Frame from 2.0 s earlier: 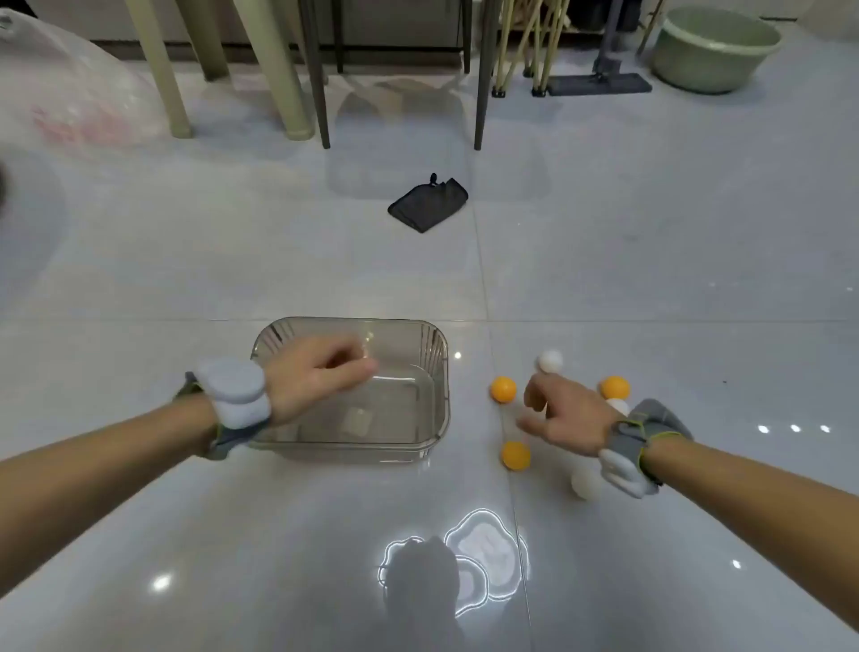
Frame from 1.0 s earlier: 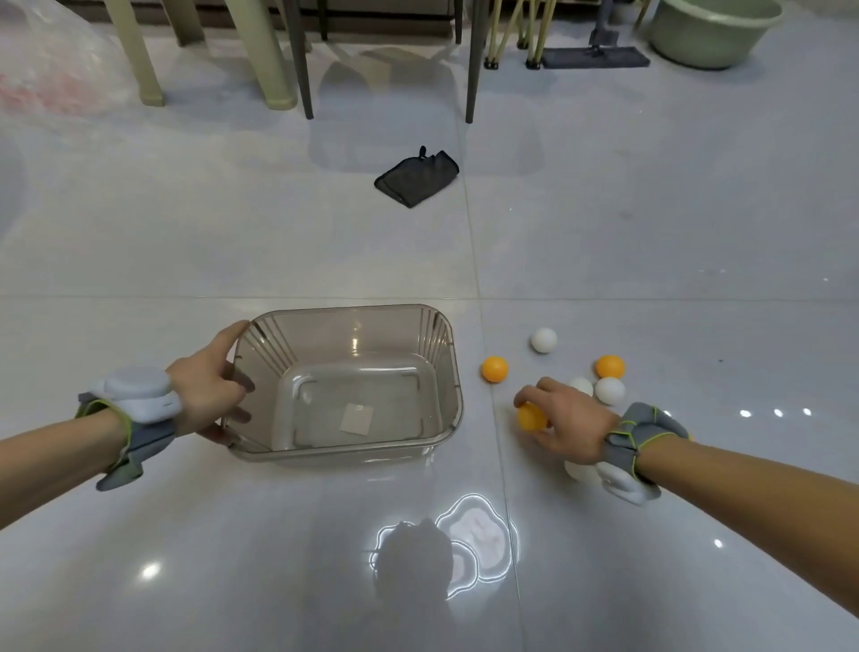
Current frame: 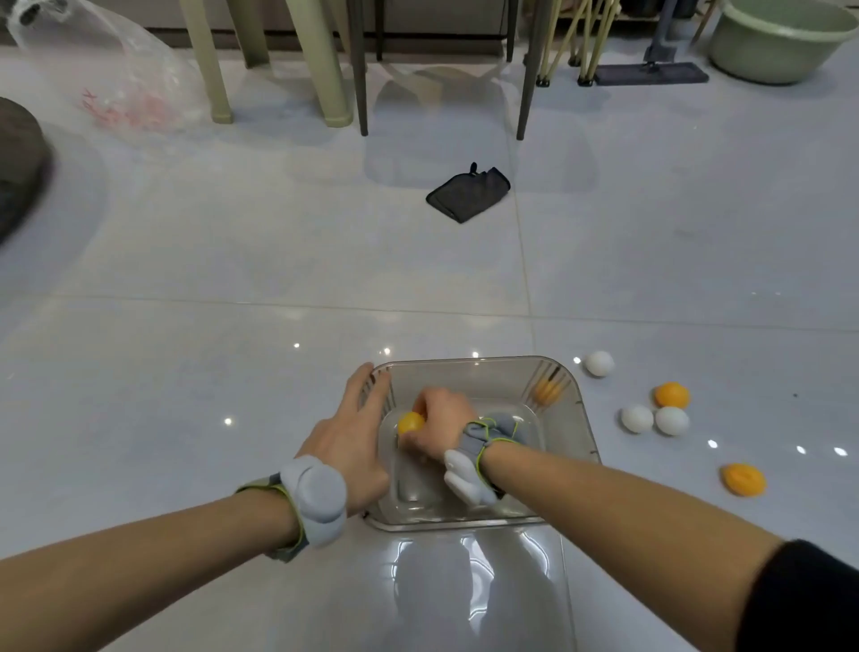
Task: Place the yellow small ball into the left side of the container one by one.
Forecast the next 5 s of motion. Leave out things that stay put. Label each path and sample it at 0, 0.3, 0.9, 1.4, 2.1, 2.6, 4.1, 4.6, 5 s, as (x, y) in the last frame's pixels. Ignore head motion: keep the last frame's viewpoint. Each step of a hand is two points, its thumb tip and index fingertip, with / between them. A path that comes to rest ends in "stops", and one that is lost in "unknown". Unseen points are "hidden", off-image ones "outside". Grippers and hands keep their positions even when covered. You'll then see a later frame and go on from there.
clear plastic container: (481, 442) (484, 444) (480, 448) (486, 457) (497, 453) (503, 451) (520, 445) stops
yellow small ball: (411, 426) (397, 417) (437, 437) stops
yellow small ball: (546, 391) (546, 391) (546, 391) (501, 422) (421, 475) (412, 457) (468, 502) stops
yellow small ball: (671, 395) (671, 395) (671, 395) (671, 395) (671, 395) (671, 395) (638, 303) (436, 469) (423, 452)
left hand: (373, 454)/(389, 368) (382, 455)/(389, 371) (383, 461)/(386, 375) (388, 469)/(386, 382) (406, 466)/(397, 380) (399, 473)/(403, 383) (411, 462)/(415, 374) stops
right hand: (406, 431)/(417, 419) (389, 424)/(402, 433) (624, 346)/(621, 346) (546, 409)/(535, 386) (415, 469)/(440, 463) (400, 464)/(421, 450) (620, 305)/(637, 290) (431, 462)/(454, 455) (409, 454)/(432, 432)

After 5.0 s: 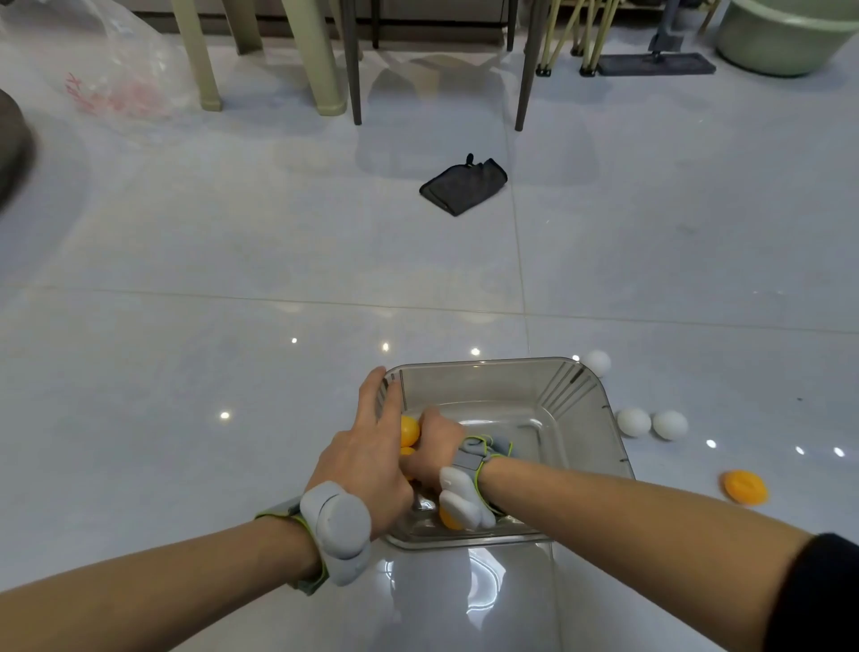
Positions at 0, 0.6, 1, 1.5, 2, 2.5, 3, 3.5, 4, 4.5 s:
yellow small ball: (450, 516) (442, 510) (426, 511) (411, 511) stops
yellow small ball: (407, 454) (411, 510) (412, 475) (409, 469) (405, 461) (407, 461) (407, 462) (410, 468) stops
left hand: (395, 468)/(399, 376) (396, 469)/(399, 375) (399, 459)/(398, 376) (401, 458)/(401, 374) (391, 454)/(399, 373) (390, 454)/(400, 380) (392, 452)/(409, 390) (398, 446)/(420, 385) (401, 438)/(421, 380) (402, 433)/(421, 377)
right hand: (391, 456)/(417, 433) (427, 460)/(429, 443) (413, 489)/(423, 454) (418, 462)/(419, 445) (389, 486)/(415, 442) (399, 480)/(425, 434) (409, 472)/(427, 430) (503, 420)/(502, 402) (753, 483)/(769, 447) (732, 486)/(746, 471)

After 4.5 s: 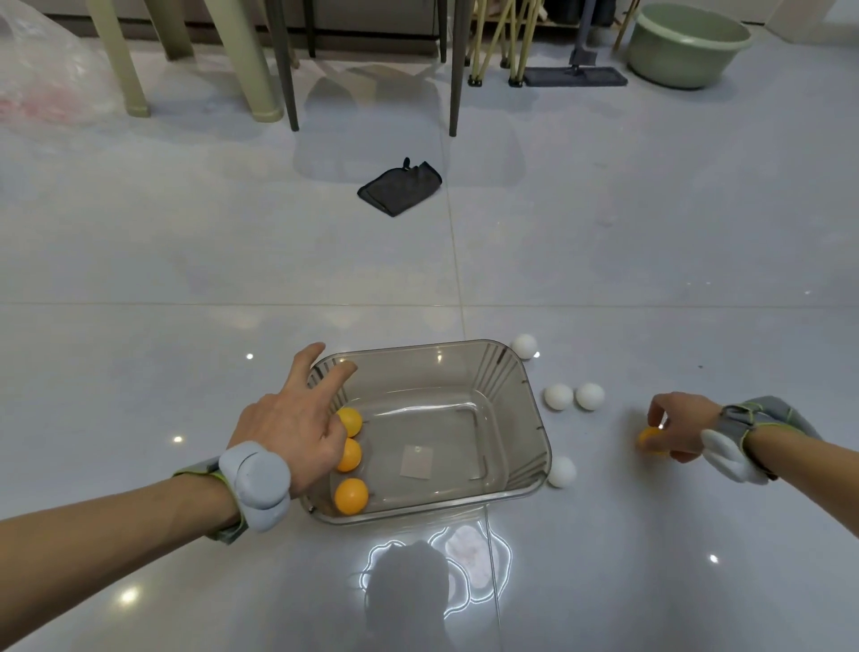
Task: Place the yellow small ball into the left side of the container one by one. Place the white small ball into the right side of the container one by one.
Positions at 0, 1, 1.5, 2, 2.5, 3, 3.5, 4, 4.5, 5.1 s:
yellow small ball: (651, 440) (374, 417) stops
white small ball: (558, 397) (558, 397) (558, 397) (558, 397) (558, 397) (556, 394) (432, 377) hidden hidden (465, 408)
right hand: (643, 445)/(656, 431) (375, 415)/(386, 405) (366, 419)/(386, 400) (376, 418)/(391, 387) (562, 312)/(566, 311) (550, 401)/(548, 375) (424, 390)/(421, 353) (441, 407)/(443, 404) (449, 410)/(448, 403) (457, 400)/(442, 387)

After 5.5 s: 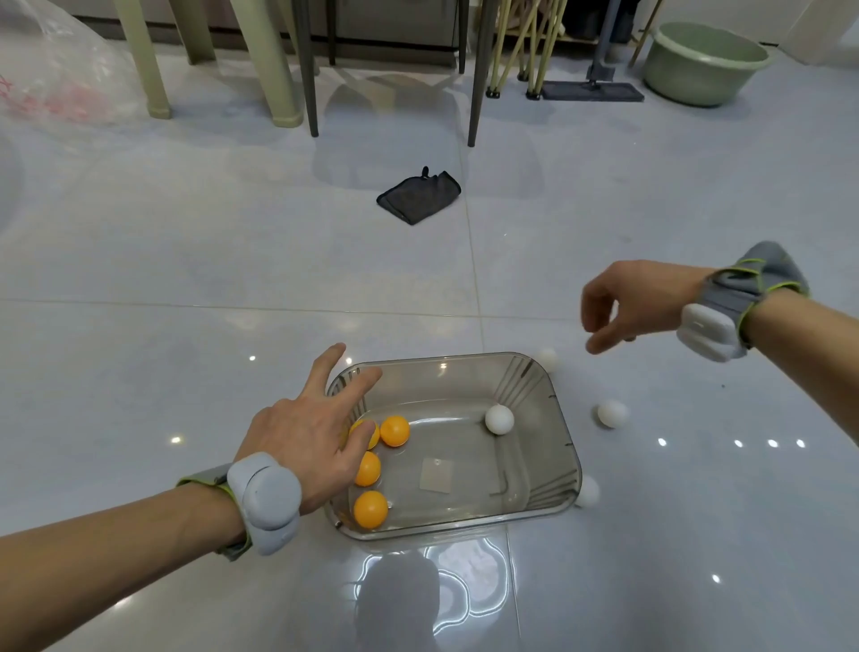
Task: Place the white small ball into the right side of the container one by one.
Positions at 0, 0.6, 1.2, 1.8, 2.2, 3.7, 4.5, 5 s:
white small ball: (612, 414) (607, 411) (477, 404) hidden hidden (505, 447) stops
left hand: (374, 424)/(381, 371) (369, 416)/(377, 361) (365, 395)/(364, 342) (348, 400)/(349, 346) (350, 402)/(351, 348) (351, 399)/(352, 350) (336, 385)/(340, 336) (334, 389)/(338, 338)
right hand: (589, 351)/(596, 334) (601, 419)/(604, 394) (475, 421)/(466, 384) (468, 423)/(468, 422) (475, 426)/(475, 423) (540, 365)/(528, 347) (475, 470)/(461, 450) (488, 465)/(490, 449)

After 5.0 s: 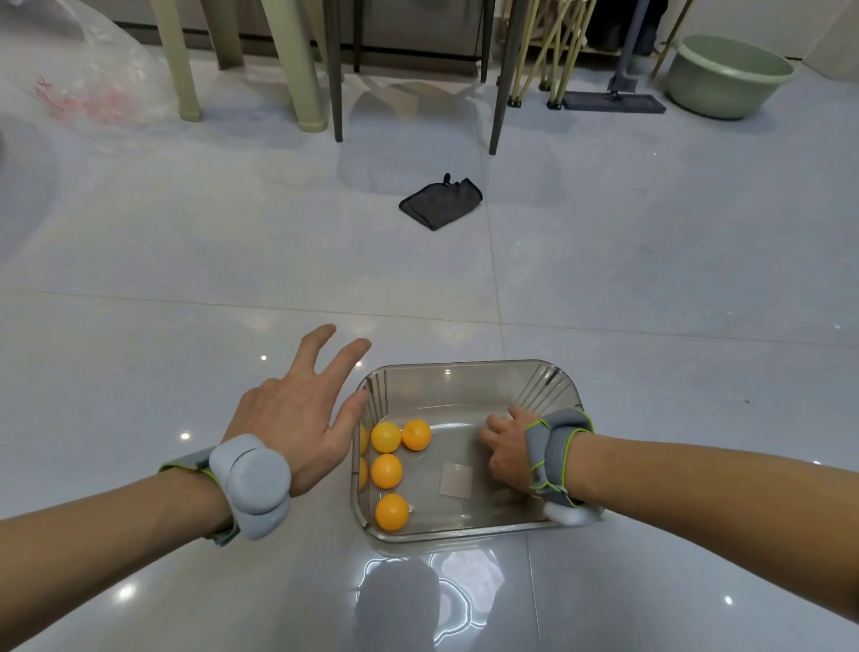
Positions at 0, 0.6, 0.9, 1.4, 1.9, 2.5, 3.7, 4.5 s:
white small ball: hidden (539, 503) (573, 521) stops
white small ball: (611, 505) (611, 505) (611, 505) (611, 505) (630, 450) (509, 483) hidden hidden
left hand: (364, 392)/(368, 341) (370, 395)/(374, 346) (370, 394)/(373, 343) (387, 388)/(392, 337) (385, 388)/(390, 338) (382, 406)/(389, 355) stops
right hand: (508, 473)/(510, 457) (512, 470)/(512, 461) (521, 476)/(491, 446) (626, 519)/(616, 464) (619, 461)/(619, 435) (509, 489)/(499, 464) (518, 490)/(510, 477) (511, 484)/(504, 472)

